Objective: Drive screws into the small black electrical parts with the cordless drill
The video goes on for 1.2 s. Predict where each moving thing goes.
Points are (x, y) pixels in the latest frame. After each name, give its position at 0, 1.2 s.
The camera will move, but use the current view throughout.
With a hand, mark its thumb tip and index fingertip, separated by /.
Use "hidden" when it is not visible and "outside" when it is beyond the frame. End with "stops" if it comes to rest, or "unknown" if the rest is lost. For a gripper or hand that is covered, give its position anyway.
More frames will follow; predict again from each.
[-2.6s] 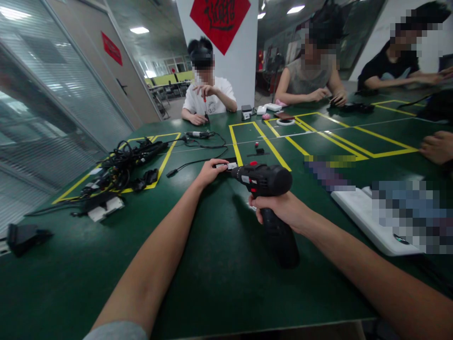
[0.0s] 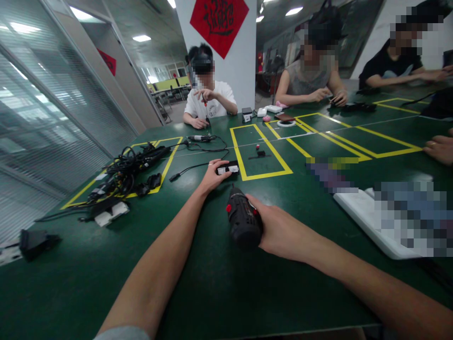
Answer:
black cordless drill: (246, 219) (254, 246)
left hand: (230, 174)/(229, 163) (239, 180)/(233, 157)
right hand: (249, 237)/(238, 198) (238, 152)/(235, 158)

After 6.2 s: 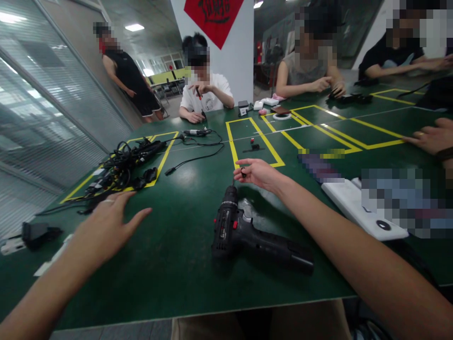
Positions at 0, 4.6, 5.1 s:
small black electrical part with white end: (57, 255) hidden (209, 171)
right hand: (242, 173)/(236, 163) (249, 171)/(243, 170) (248, 171)/(243, 171)

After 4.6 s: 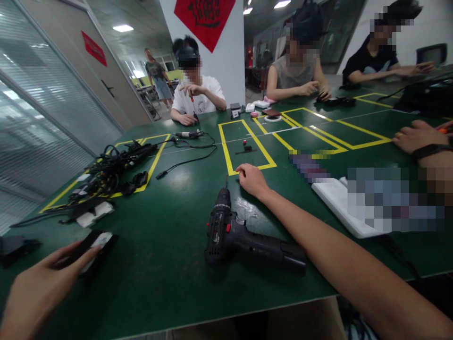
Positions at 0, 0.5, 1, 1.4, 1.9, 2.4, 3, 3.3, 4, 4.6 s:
black cordless drill: (236, 238) (236, 238) (236, 238) (234, 236) (234, 236) (234, 235) (245, 205) (188, 206) (162, 193) (170, 198)
small black electrical part with white end: hidden (202, 174) (212, 172) (210, 171) (212, 171) (210, 172) (205, 173) (205, 173) (209, 172) (215, 167)
right hand: (242, 172)/(235, 172) (241, 173)/(235, 173) (220, 222)/(223, 204) (244, 255)/(220, 215) (239, 249)/(222, 215) (240, 249)/(224, 213) (248, 226)/(250, 188) (202, 250)/(197, 197) (207, 175)/(208, 163) (213, 168)/(214, 159)

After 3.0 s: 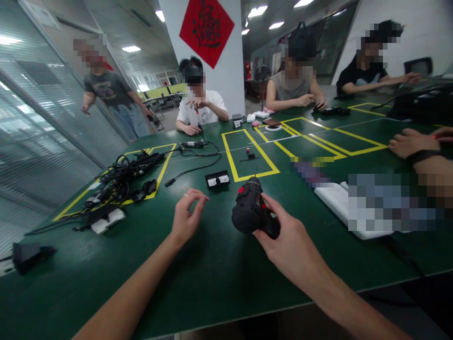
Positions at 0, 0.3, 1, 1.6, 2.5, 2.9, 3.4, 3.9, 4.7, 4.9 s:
black cordless drill: (253, 210) (202, 210) (176, 199) (183, 204) (187, 209) (187, 209) (188, 203) stops
left hand: (205, 202)/(209, 202) (218, 238)/(233, 206) (192, 205)/(199, 192) (201, 210)/(206, 200) (206, 214)/(211, 207) (207, 214)/(210, 207) (207, 210)/(208, 204) stops
right hand: (259, 228)/(259, 193) (219, 249)/(214, 200) (215, 181)/(216, 171) (221, 176)/(221, 167) stops

